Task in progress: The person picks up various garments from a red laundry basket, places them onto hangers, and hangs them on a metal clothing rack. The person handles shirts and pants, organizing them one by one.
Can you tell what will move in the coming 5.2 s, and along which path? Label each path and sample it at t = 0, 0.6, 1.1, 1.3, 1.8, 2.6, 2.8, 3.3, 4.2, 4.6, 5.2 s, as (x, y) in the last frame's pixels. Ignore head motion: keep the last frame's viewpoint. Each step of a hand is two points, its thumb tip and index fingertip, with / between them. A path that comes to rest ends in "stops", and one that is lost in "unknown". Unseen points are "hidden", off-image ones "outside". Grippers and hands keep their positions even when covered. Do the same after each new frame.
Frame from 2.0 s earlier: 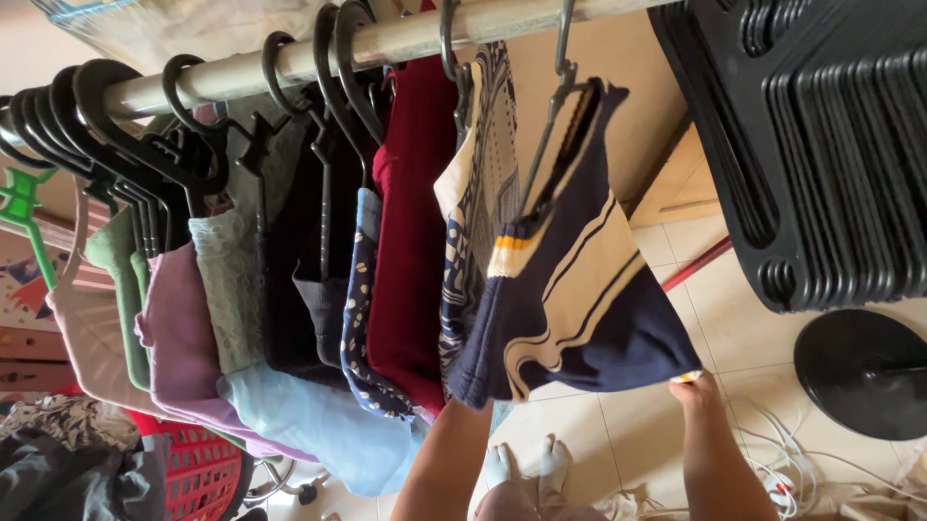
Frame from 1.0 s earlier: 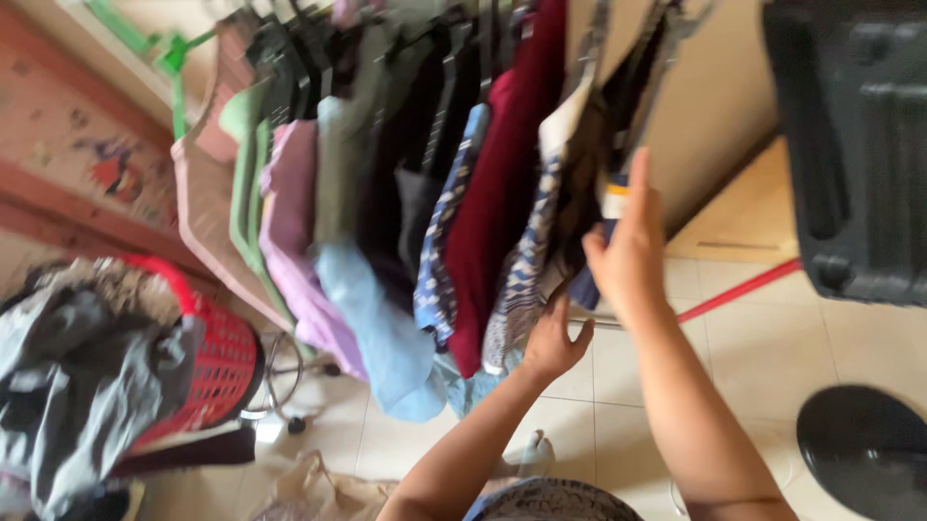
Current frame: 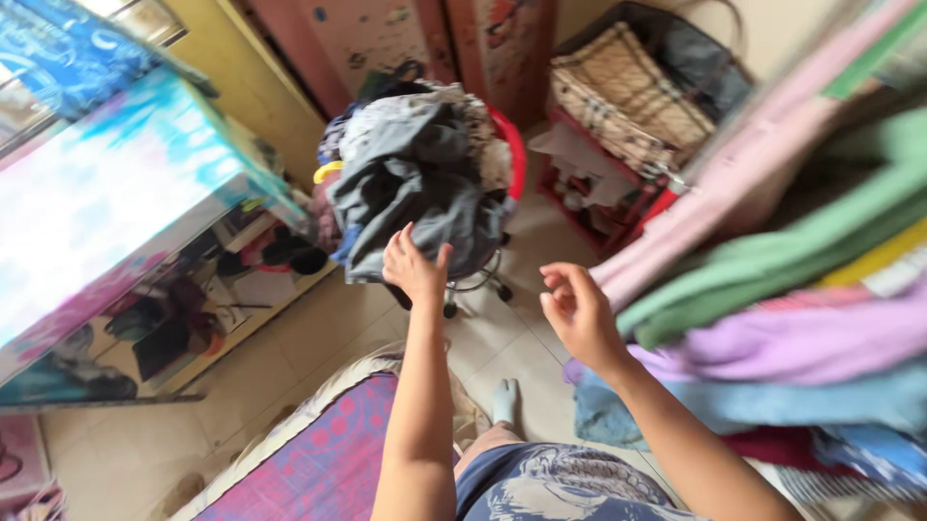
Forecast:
gray T-shirt with blue print: (413, 188) (491, 173) (680, 242) (716, 303) (830, 478) outside outside outside outside outside outside
left hand: (450, 252)/(419, 233) (477, 219)/(461, 196) (487, 235)/(471, 224) (536, 219)/(533, 212) (736, 391)/(774, 376) outside outside/(818, 499) (803, 468)/(817, 489) (860, 465)/(893, 487) (793, 391)/(817, 427) outside
right hand: (544, 299)/(547, 272) (537, 204)/(548, 181) (532, 228)/(533, 220) (571, 262)/(567, 259) (860, 510)/outside outside outside outside outside outside outside

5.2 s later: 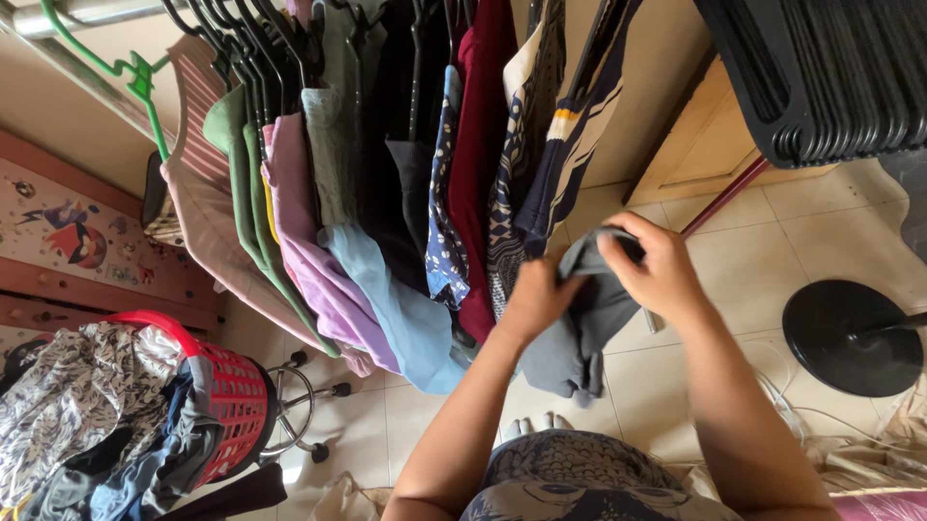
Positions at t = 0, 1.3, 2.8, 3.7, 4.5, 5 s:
gray T-shirt with blue print: (582, 316) (588, 309) (592, 293) (595, 315) (577, 325) (574, 337)
left hand: (588, 278)/(578, 256) (546, 272)/(542, 248) (561, 289)/(533, 254) (568, 280)/(566, 257) (573, 299)/(591, 305) (571, 302)/(594, 313)
right hand: (601, 250)/(601, 231) (628, 289)/(636, 262) (643, 278)/(640, 249) (618, 307)/(614, 274) (637, 276)/(658, 239) (585, 335)/(578, 327)

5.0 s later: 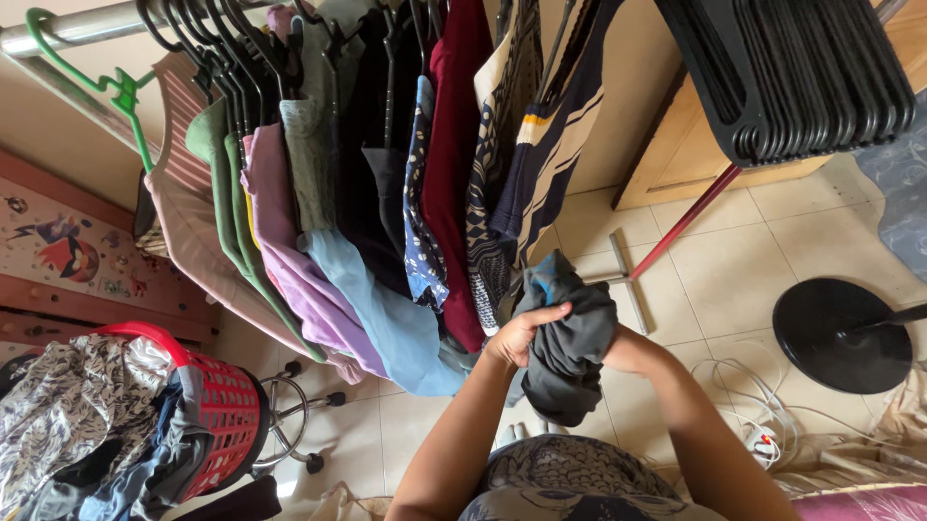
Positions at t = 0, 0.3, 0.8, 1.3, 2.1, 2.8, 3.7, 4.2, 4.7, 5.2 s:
gray T-shirt with blue print: (565, 340) (557, 341) (557, 314) (575, 319) (602, 276) (576, 316) (586, 350) (587, 326) (577, 295) (582, 291)
left hand: (561, 306)/(584, 316) (543, 306)/(561, 307) (564, 326)/(557, 319) (540, 262)/(583, 277) (580, 299)/(578, 277) (572, 325)/(553, 303) (554, 287)/(572, 302) (547, 275)/(551, 282) (469, 261)/(476, 261) (444, 272)/(436, 271)
right hand: (576, 338)/(569, 331) (626, 301)/(606, 285) (641, 211)/(655, 197) (607, 312)/(608, 341) (637, 245)/(669, 218) (635, 295)/(611, 291) (628, 302)/(594, 300) (686, 268)/(605, 274) (664, 264)/(659, 263) (701, 243)/(708, 255)

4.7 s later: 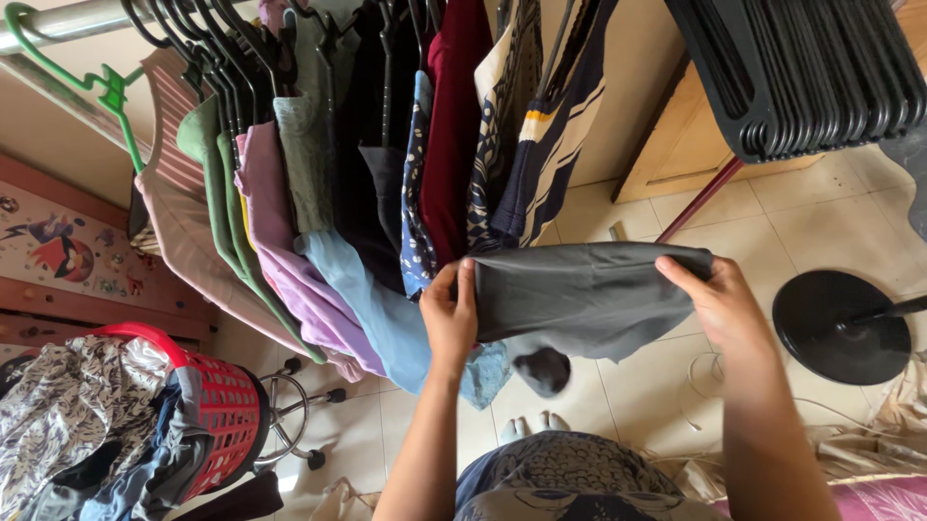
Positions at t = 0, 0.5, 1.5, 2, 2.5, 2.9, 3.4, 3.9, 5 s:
gray T-shirt with blue print: (579, 297) (584, 292) (633, 351) (626, 375) (604, 363) (558, 312) (548, 358) (559, 307) (604, 183)
black plastic hanger: hidden hidden hidden hidden hidden (786, 59) (763, 42) (738, 200) (652, 228)
left hand: (470, 264)/(478, 264) (446, 275)/(438, 274) (629, 308)/(625, 315) (575, 347)/(561, 319) (561, 291)/(588, 267) (565, 302)/(581, 273) (554, 295)/(565, 291) (585, 231)/(582, 220) (639, 173)/(638, 153)
right hand: (667, 265)/(662, 264) (703, 244)/(710, 256) (708, 328)/(728, 306) (659, 334)/(697, 354) (676, 251)/(681, 249) (758, 77)/(775, 48) (753, 76)/(764, 57) (785, 313)/(794, 276) (654, 315)/(652, 290)

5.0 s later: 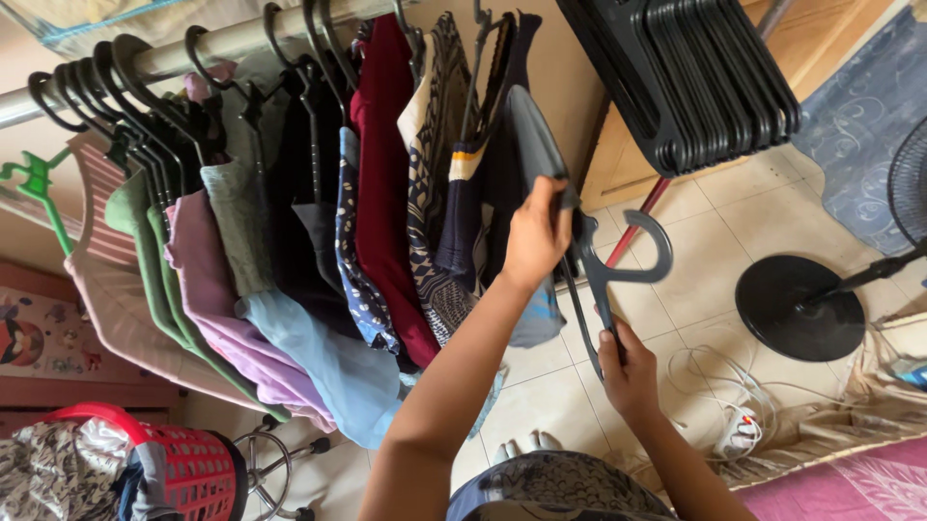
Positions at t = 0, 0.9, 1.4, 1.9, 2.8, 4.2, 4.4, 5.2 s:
gray T-shirt with blue print: (533, 217) (514, 230) (542, 228) (531, 349) (478, 347) (545, 396) (559, 414) (576, 326)
black plastic hanger: (587, 253) (588, 213) (709, 222) (573, 257) (472, 303) (557, 337) (571, 353) (571, 208)
navy and cream striped shirt: (471, 195) (471, 195) (471, 195) (471, 195) (471, 195) (471, 195) (471, 195) (469, 157)
cream and navy patterned top: (430, 195) (430, 195) (430, 195) (430, 195) (430, 195) (430, 195) (430, 195) (415, 184)
left hand: (565, 204)/(560, 185) (538, 120)/(547, 110) (594, 157)/(598, 144) (480, 297)/(472, 275) (407, 347)/(391, 340) (427, 354)/(385, 345) (457, 377)/(413, 355) (443, 210)/(443, 161)
right hand: (604, 336)/(599, 311) (572, 254)/(568, 206) (596, 270)/(610, 236) (660, 268)/(666, 253) (624, 262)/(614, 248) (658, 368)/(651, 340) (667, 386)/(652, 341) (624, 298)/(610, 243)

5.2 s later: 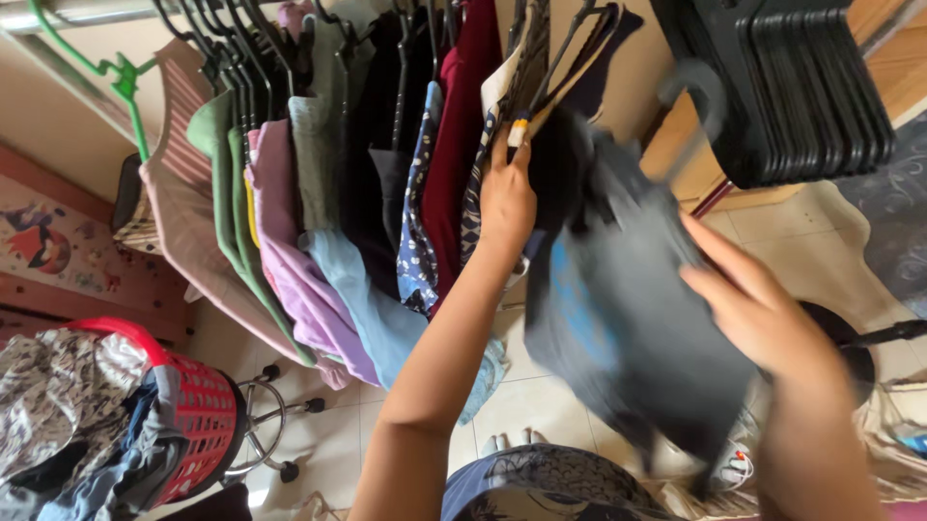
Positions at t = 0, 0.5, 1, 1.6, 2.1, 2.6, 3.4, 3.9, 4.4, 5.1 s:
gray T-shirt with blue print: (637, 304) (567, 248) (600, 221) (550, 296) (576, 239) (548, 224) (571, 259) (599, 113) (531, 304) (452, 363)
black plastic hanger: (652, 188) (577, 68) (556, 82) (534, 97) (586, 63) (524, 64) (555, 62) (673, 195) (694, 370) (618, 410)
navy and cream striped shirt: (550, 130) (512, 179) (526, 195) (544, 227) (526, 195) (527, 191) (561, 252) (680, 449) (555, 423) (432, 398)
cream and navy patterned top: (488, 152) (484, 150) (501, 184) (521, 175) (506, 177) (510, 187) (534, 320) (604, 440) (730, 414) (640, 447)
maroon shirt: (456, 152) (456, 152) (470, 158) (483, 177) (479, 163) (480, 136) (527, 167) (590, 281) (602, 417) (538, 459)
blue floral top: (419, 195) (419, 195) (419, 195) (419, 195) (419, 195) (449, 190) (477, 184) (455, 237) stops
lilac top: (290, 253) (290, 253) (290, 253) (290, 253) (290, 253) (290, 253) (290, 253) (290, 253) (290, 253) (358, 249)
left hand: (513, 180)/(523, 131) (505, 226)/(514, 192) (498, 241)/(474, 192) (526, 276)/(517, 200) (499, 269)/(496, 203) (486, 234)/(463, 197) (500, 245)/(500, 198) (398, 233)/(377, 207) (374, 224)/(345, 203) (369, 197)/(357, 185)
right hand: (693, 281)/(686, 228) (569, 158)/(582, 110) (618, 134)/(632, 72) (531, 154)/(535, 145) (584, 140)/(575, 107) (526, 126)/(525, 80) (535, 127)/(547, 136) (651, 283)/(662, 277) (750, 452)/(726, 412) (692, 489)/(673, 434)

